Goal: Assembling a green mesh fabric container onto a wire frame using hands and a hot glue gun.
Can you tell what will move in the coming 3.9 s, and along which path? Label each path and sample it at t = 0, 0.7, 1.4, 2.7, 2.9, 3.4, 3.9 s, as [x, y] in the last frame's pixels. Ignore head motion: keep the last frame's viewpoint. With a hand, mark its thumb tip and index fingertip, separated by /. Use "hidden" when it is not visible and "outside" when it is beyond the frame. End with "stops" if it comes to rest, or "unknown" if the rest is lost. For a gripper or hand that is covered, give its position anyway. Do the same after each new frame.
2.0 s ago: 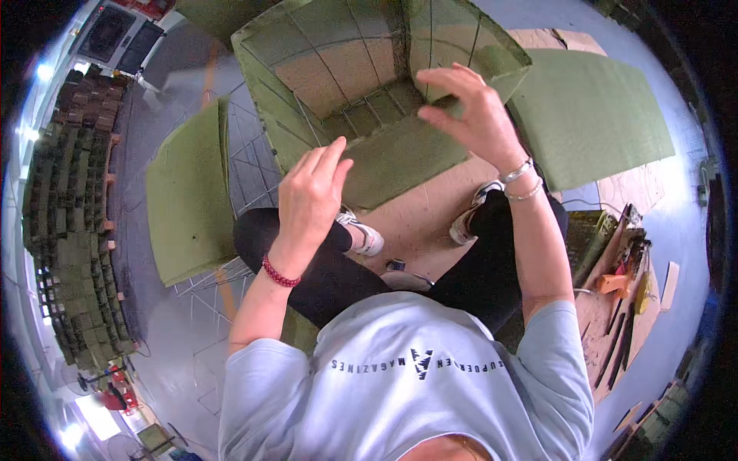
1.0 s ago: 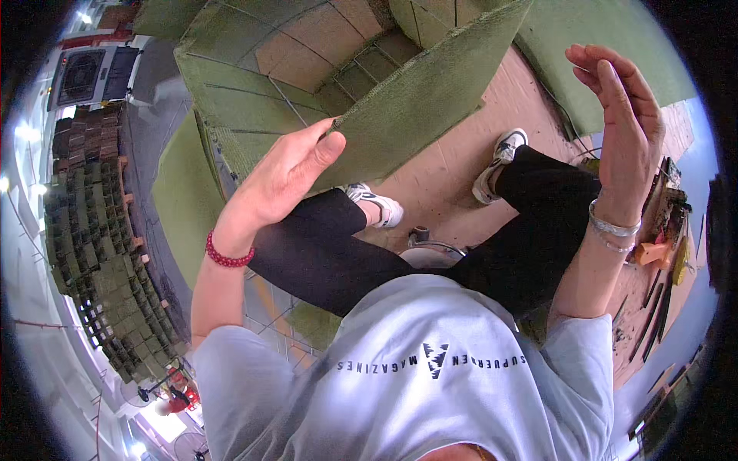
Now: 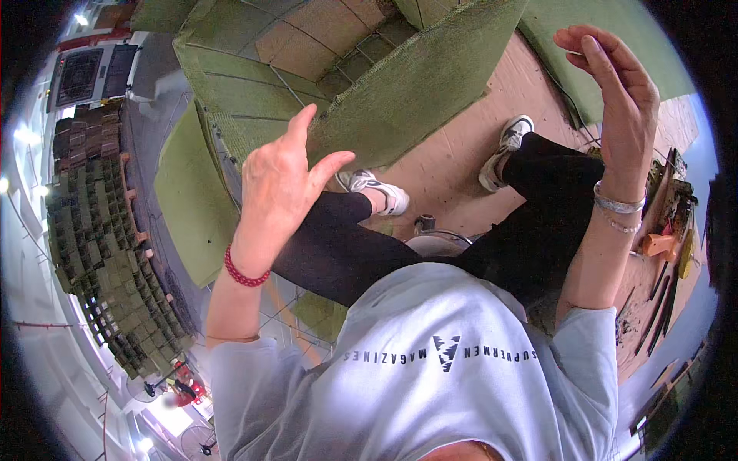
left hand: [344, 153]/[308, 104] [290, 163]/[282, 140] [305, 153]/[293, 141] [304, 164]/[284, 141] [313, 151]/[296, 141] [284, 182]/[263, 164] [295, 181]/[282, 175]
right hand: [593, 46]/[572, 30] [567, 45]/[554, 36] [555, 47]/[544, 39] [543, 51]/[544, 45] [539, 55]/[540, 48] [537, 56]/[538, 48] [513, 52]/[514, 37]

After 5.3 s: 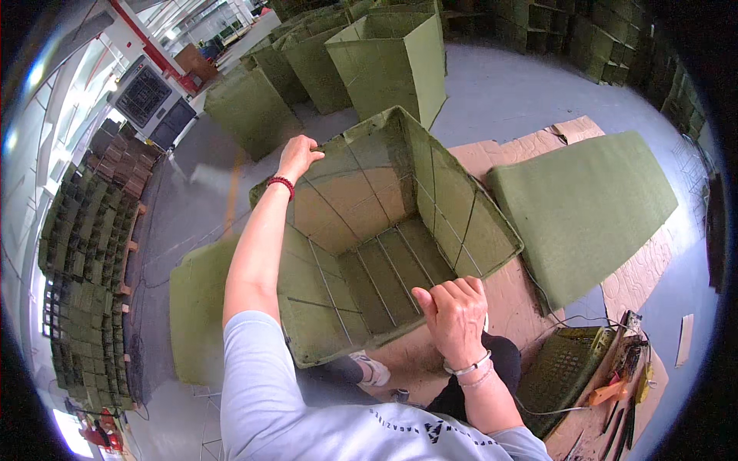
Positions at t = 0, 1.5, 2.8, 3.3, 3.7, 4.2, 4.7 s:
green mesh container on wire frame: [375, 236] [386, 227] [380, 235] [387, 232] stops
left hand: [319, 157]/[311, 149] [365, 129]/[360, 117] [364, 128]/[355, 122] [375, 123]/[366, 117] [380, 123]/[370, 118] stops

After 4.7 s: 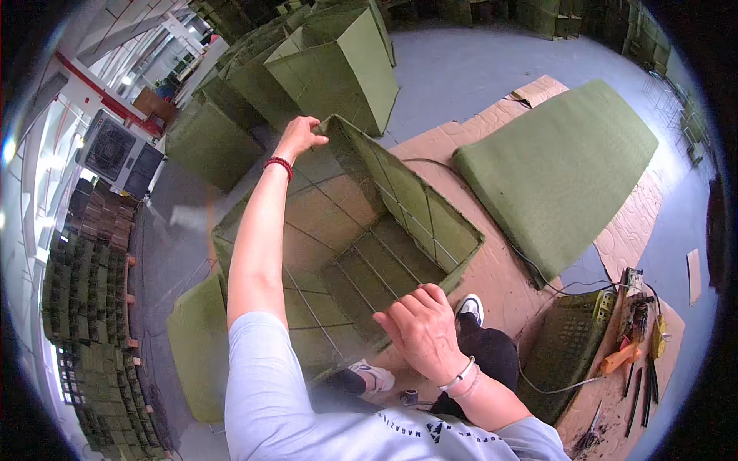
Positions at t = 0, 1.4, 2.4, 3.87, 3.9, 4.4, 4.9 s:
green mesh container on wire frame: [349, 244] [352, 243] [351, 243] [350, 245] [349, 244] [347, 245] [327, 260]
left hand: [326, 139]/[318, 125] [312, 152]/[302, 138] [311, 163]/[299, 145] [315, 154]/[303, 134] [313, 154]/[301, 132] [282, 160]/[274, 152] [235, 197]/[223, 181]

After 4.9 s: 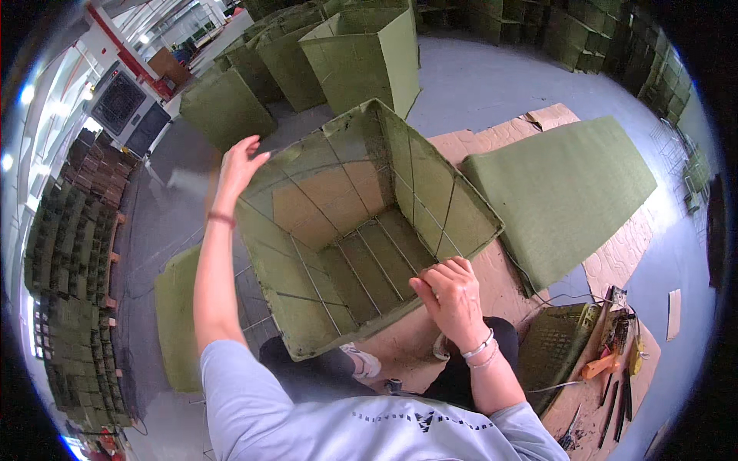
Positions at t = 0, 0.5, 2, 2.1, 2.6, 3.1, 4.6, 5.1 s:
green mesh container on wire frame: [363, 225] [362, 225] [367, 228] [370, 227] [370, 228] [371, 229] [310, 198] [310, 198]
left hand: [266, 156]/[255, 139] [255, 282]/[258, 278] [279, 290]/[281, 288] [282, 290]/[282, 288] [283, 295]/[282, 289] [263, 301]/[271, 280] [377, 277]/[383, 276] [428, 311]/[431, 311]
right hand: [415, 282]/[428, 284] [376, 124]/[375, 112] [334, 145]/[333, 129] [336, 148]/[331, 129] [281, 170]/[290, 154] [449, 156]/[462, 155] [429, 273]/[424, 268] [424, 304]/[426, 293]

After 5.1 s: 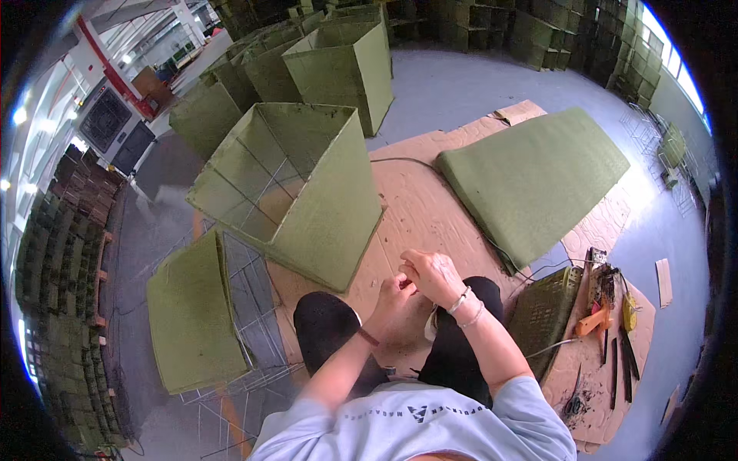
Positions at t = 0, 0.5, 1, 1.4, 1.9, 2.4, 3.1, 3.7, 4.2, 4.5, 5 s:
green mesh container on wire frame: [297, 190] [297, 190] [293, 173] [275, 156] [263, 163] stops
left hand: [412, 284]/[415, 284] [294, 211]/[292, 212] [280, 154]/[264, 165] [229, 137]/[218, 133] [272, 147]/[257, 136] [391, 207]/[387, 212] [332, 193]/[335, 199] [392, 227]/[402, 241] [357, 209]/[408, 224] [353, 212]/[392, 223] [331, 212]/[333, 224]
right hand: [407, 268]/[408, 259] [409, 266]/[413, 258] [406, 275]/[409, 265] [399, 283]/[406, 273] [405, 284]/[411, 273] [405, 256]/[410, 251] [390, 259]/[395, 254] [427, 230]/[427, 230] [405, 224]/[400, 222] [388, 228]/[383, 221] [404, 217]/[398, 246]

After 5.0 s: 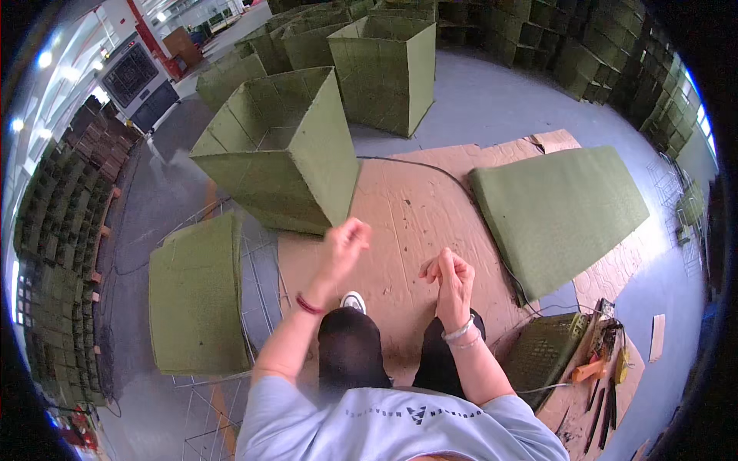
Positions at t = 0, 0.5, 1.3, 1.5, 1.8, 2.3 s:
green mesh container on wire frame: [285, 152] [285, 147] [330, 126] [334, 129] [361, 160] [401, 191]
left hand: [364, 226]/[363, 237] [302, 144]/[289, 139] [387, 214]/[389, 197] [332, 233]/[325, 222] [301, 230]/[315, 224] [316, 178]/[294, 169]
right hand: [444, 249]/[432, 277] [425, 265]/[416, 294] [320, 157]/[329, 154] [341, 135]/[338, 130] [378, 85]/[385, 85] [502, 157]/[504, 158]

